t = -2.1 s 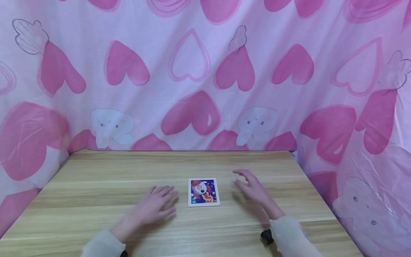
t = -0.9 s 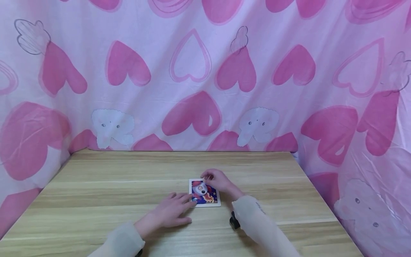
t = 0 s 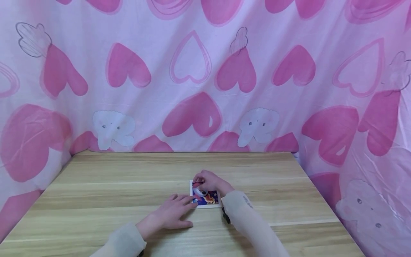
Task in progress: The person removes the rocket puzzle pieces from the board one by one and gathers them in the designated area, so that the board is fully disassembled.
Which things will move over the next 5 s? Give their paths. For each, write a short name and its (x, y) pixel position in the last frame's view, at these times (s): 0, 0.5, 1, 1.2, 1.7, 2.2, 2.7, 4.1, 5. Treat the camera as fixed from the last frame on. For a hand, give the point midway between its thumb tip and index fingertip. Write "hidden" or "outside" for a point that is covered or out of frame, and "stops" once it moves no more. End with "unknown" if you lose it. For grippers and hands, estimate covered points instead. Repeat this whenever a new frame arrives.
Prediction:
red and pink corner puzzle piece: (196, 185) (196, 185) (197, 183) (197, 183) (198, 183) (202, 183) (213, 182) (227, 185) hidden
right hand: (197, 187) (197, 188) (198, 186) (198, 185) (197, 183) (201, 182) (212, 182) (228, 184) (215, 186)

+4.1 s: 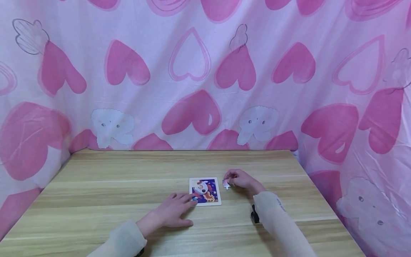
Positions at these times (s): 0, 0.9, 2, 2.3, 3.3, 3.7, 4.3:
right hand: (228, 182) (215, 184) (208, 187) (207, 187) (204, 183) stops

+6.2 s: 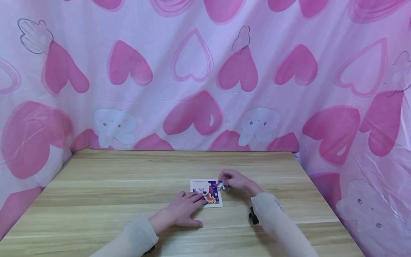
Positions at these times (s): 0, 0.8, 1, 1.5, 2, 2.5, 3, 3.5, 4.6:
red, white and purple edge puzzle piece: (222, 186) (239, 186) (240, 186) (241, 186) (242, 186) hidden hidden hidden hidden
right hand: (222, 183) (239, 183) (242, 183) (244, 184) (241, 181) (225, 184) (216, 184) stops

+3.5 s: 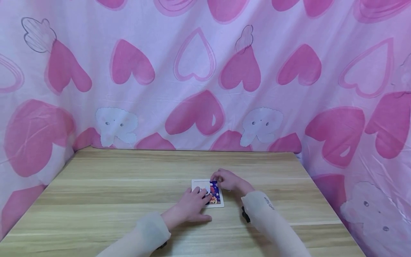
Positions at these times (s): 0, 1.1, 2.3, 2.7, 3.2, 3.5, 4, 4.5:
dark blue corner puzzle piece: (214, 184) (214, 183) (237, 184) (247, 186) (256, 186) (259, 186) stops
right hand: (215, 184) (215, 183) (239, 184) (249, 184) (258, 184) (261, 184) stops

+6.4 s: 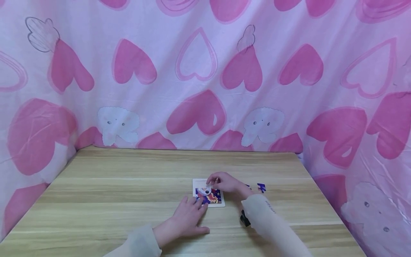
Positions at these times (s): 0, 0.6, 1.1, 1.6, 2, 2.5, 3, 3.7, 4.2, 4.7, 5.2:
blue and pale edge puzzle piece: (200, 192) (200, 192) (200, 192) (200, 191) (200, 191) (209, 190) (225, 194) (235, 199) stops
right hand: (210, 186) (205, 189) (204, 189) (203, 189) (204, 189) (214, 188) (229, 193) (239, 197) (238, 197) (238, 196) (227, 192)

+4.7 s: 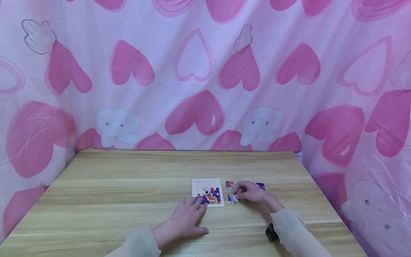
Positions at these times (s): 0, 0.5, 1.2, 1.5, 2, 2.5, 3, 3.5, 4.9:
white puzzle piece with dark porthole: (207, 192) (207, 192) (207, 192) (207, 192) (208, 191) (207, 191) (208, 190) (215, 192) (247, 198)
right hand: (237, 196) (226, 192) (209, 190) (208, 191) (209, 192) (209, 190) (210, 187) (218, 189) (250, 195)

